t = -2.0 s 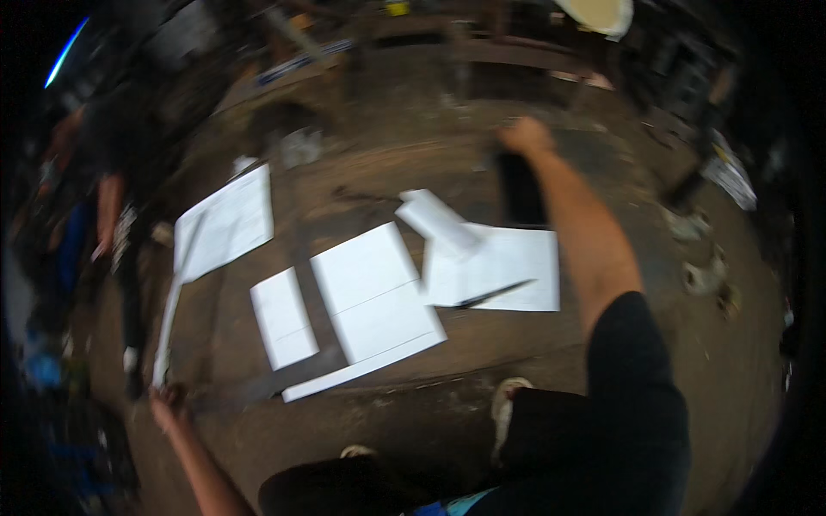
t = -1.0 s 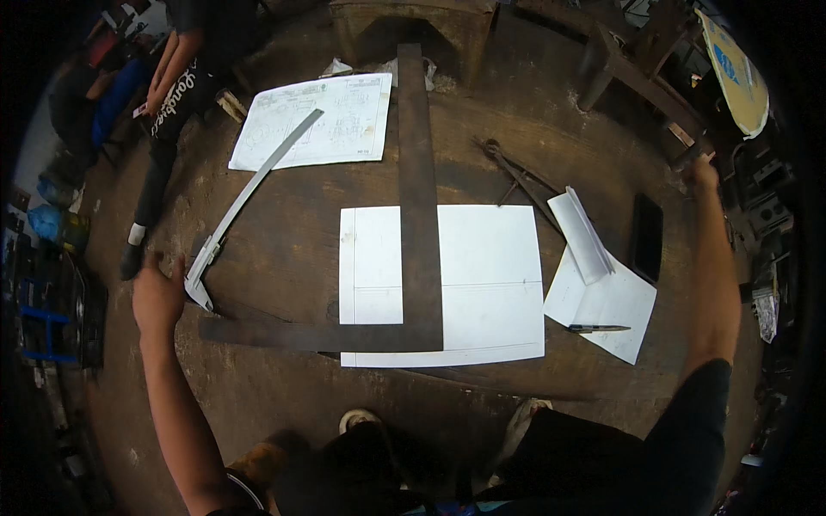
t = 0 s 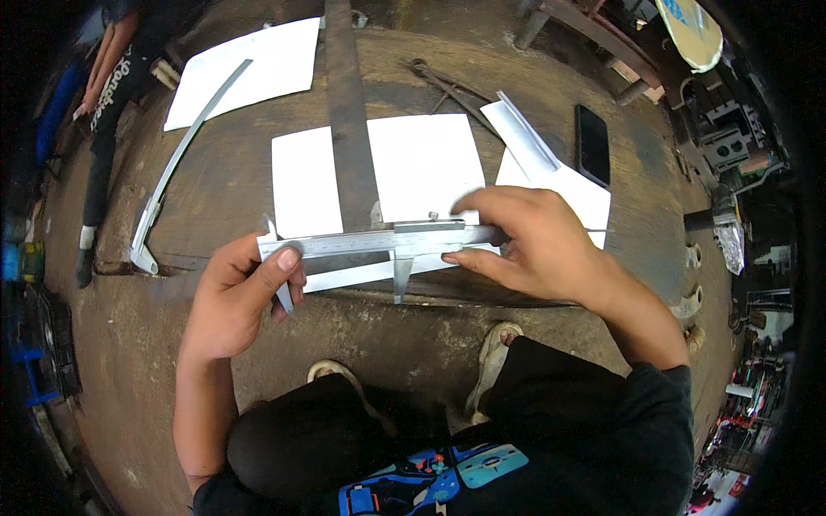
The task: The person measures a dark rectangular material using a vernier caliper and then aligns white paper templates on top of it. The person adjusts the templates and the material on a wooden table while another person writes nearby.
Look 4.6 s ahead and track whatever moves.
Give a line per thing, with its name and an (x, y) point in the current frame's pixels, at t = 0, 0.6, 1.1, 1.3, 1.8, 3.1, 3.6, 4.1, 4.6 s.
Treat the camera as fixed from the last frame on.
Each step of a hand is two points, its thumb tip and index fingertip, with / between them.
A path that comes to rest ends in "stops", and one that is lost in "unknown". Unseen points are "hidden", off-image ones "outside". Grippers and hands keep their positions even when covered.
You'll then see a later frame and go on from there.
small steel vernier caliper: (407, 240) (482, 317) (471, 301) (461, 260) (415, 164) (448, 181) (465, 276) (498, 305) (617, 218)
left hand: (297, 244)/(301, 260) (423, 320)/(414, 310) (372, 285)/(354, 284) (340, 283)/(336, 292) (252, 203)/(254, 197) (271, 215)/(280, 210) (426, 297)/(435, 294) (431, 353)/(409, 368) (274, 253)/(266, 239)
right hand: (455, 258)/(458, 220) (464, 338)/(466, 303) (480, 329)/(464, 270) (471, 293)/(455, 237) (483, 171)/(473, 137) (481, 208)/(471, 168) (464, 314)/(442, 262) (493, 336)/(466, 286) (619, 250)/(626, 228)

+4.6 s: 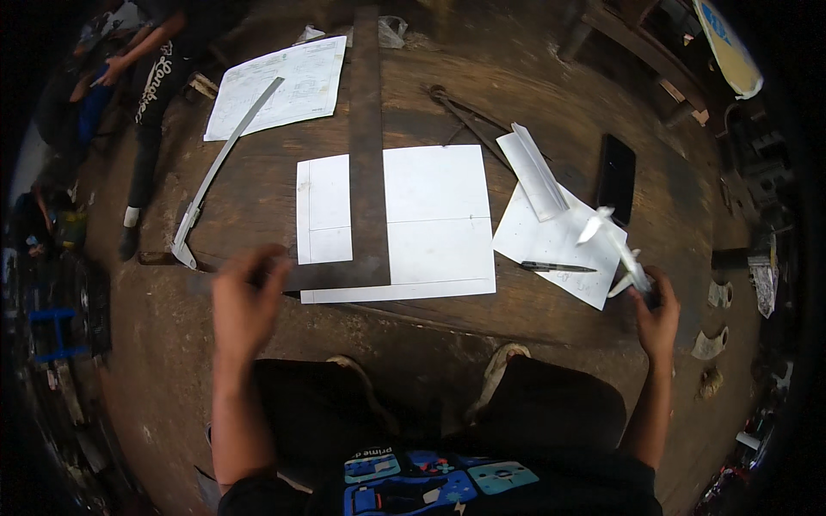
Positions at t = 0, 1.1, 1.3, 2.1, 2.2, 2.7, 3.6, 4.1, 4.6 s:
small steel vernier caliper: (629, 261) (667, 293) (673, 305) stops
left hand: (291, 269)/(286, 255) (291, 283)/(280, 246) (296, 296)/(289, 252) (302, 294)/(296, 255) (298, 295)/(292, 256) (294, 297)/(290, 259) (274, 295)/(270, 260) (217, 281)/(234, 287) (242, 273)/(246, 276)
right hand: (631, 291)/(642, 269) (669, 282)/(689, 269) (595, 289)/(616, 253) (447, 299)/(444, 267) (446, 289)/(443, 259) (445, 271)/(450, 238) (431, 279)/(437, 238) (407, 304)/(408, 265) (407, 303)/(408, 265)

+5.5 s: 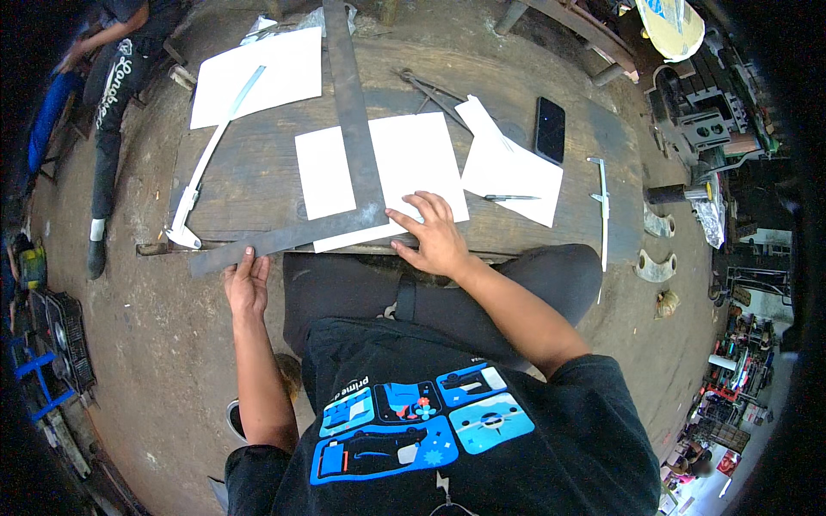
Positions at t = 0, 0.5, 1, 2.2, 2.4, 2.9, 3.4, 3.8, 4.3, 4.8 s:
left hand: (247, 249)/(242, 247) (248, 248)/(244, 247) (250, 249)/(247, 246) (253, 247)/(250, 243) (253, 247)/(249, 242) (252, 247)/(248, 243) (270, 245)/(258, 235) (317, 211)/(297, 188) stops
right hand: (396, 242)/(387, 212) (396, 243)/(388, 212) (396, 242)/(389, 212) (397, 242)/(392, 210) (397, 242)/(392, 211) (396, 243)/(392, 210) (393, 232)/(395, 192) (372, 205)/(384, 158) stops

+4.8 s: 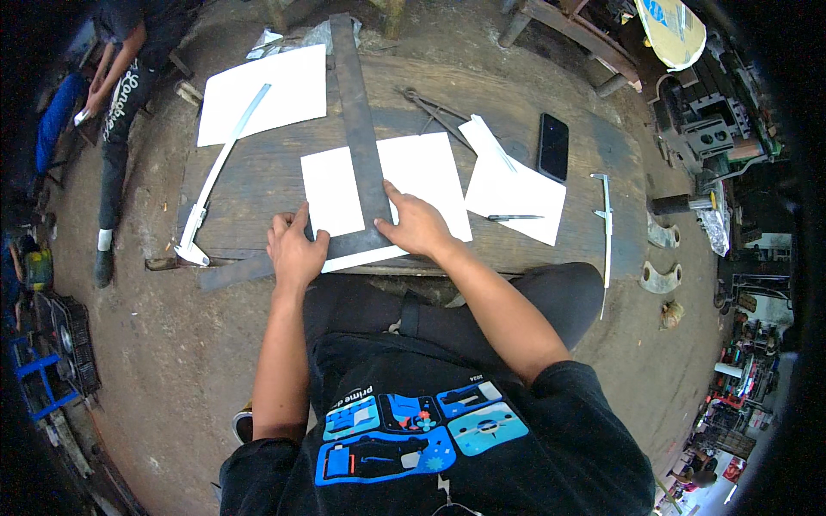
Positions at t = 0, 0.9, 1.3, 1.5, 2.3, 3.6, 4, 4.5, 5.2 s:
left hand: (321, 233)/(303, 206) (389, 225)/(375, 189) (388, 230)/(375, 191) (388, 230)/(375, 190) (293, 279)/(281, 247) (288, 267)/(279, 239) stops
right hand: (379, 223)/(391, 181) (440, 201)/(456, 170) (442, 201)/(456, 171) (445, 200)/(456, 171) (404, 236)/(394, 209) (388, 185)/(389, 167) (386, 185)/(387, 167) stops

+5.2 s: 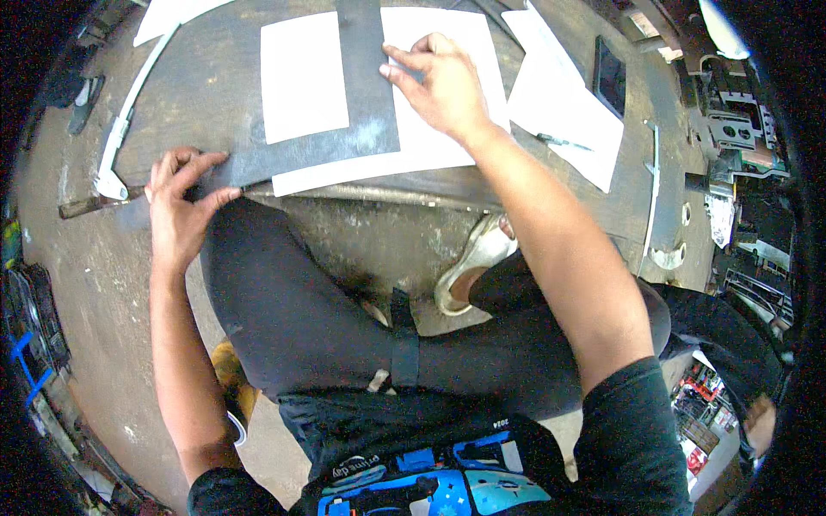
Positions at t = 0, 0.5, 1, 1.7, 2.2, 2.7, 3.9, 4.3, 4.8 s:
left hand: (232, 195)/(218, 156) (235, 203)/(219, 160) (236, 204)/(220, 163) (234, 203)/(223, 160) (235, 216)/(223, 166) (236, 215)/(220, 170) (235, 215)/(220, 168) (237, 211)/(223, 165) (235, 207)/(222, 161)
right hand: (384, 72)/(385, 48) (383, 81)/(382, 58) (382, 78)/(383, 55) (389, 66)/(395, 44) outside outside stops

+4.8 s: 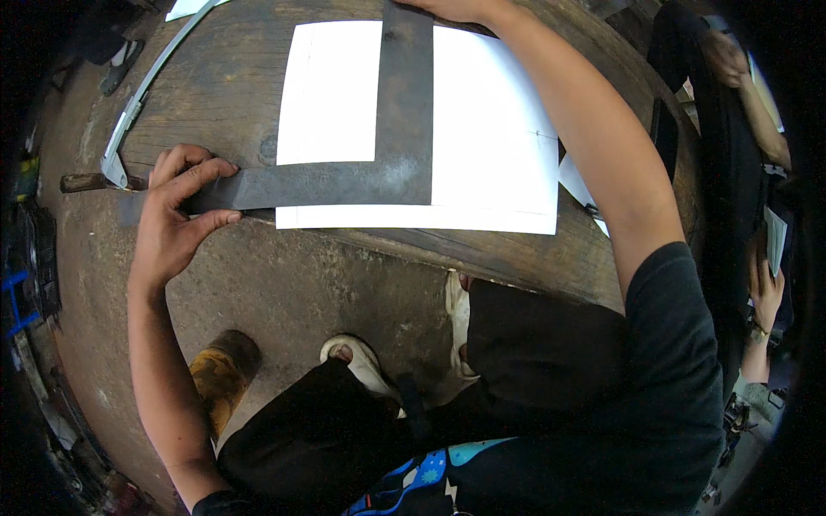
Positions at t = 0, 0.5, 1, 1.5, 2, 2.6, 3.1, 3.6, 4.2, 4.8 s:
dark metal L-shaped square: (405, 93) (407, 92) (407, 96) (411, 95) (418, 89) (419, 87) (422, 86) (421, 89) (413, 101) (411, 104)

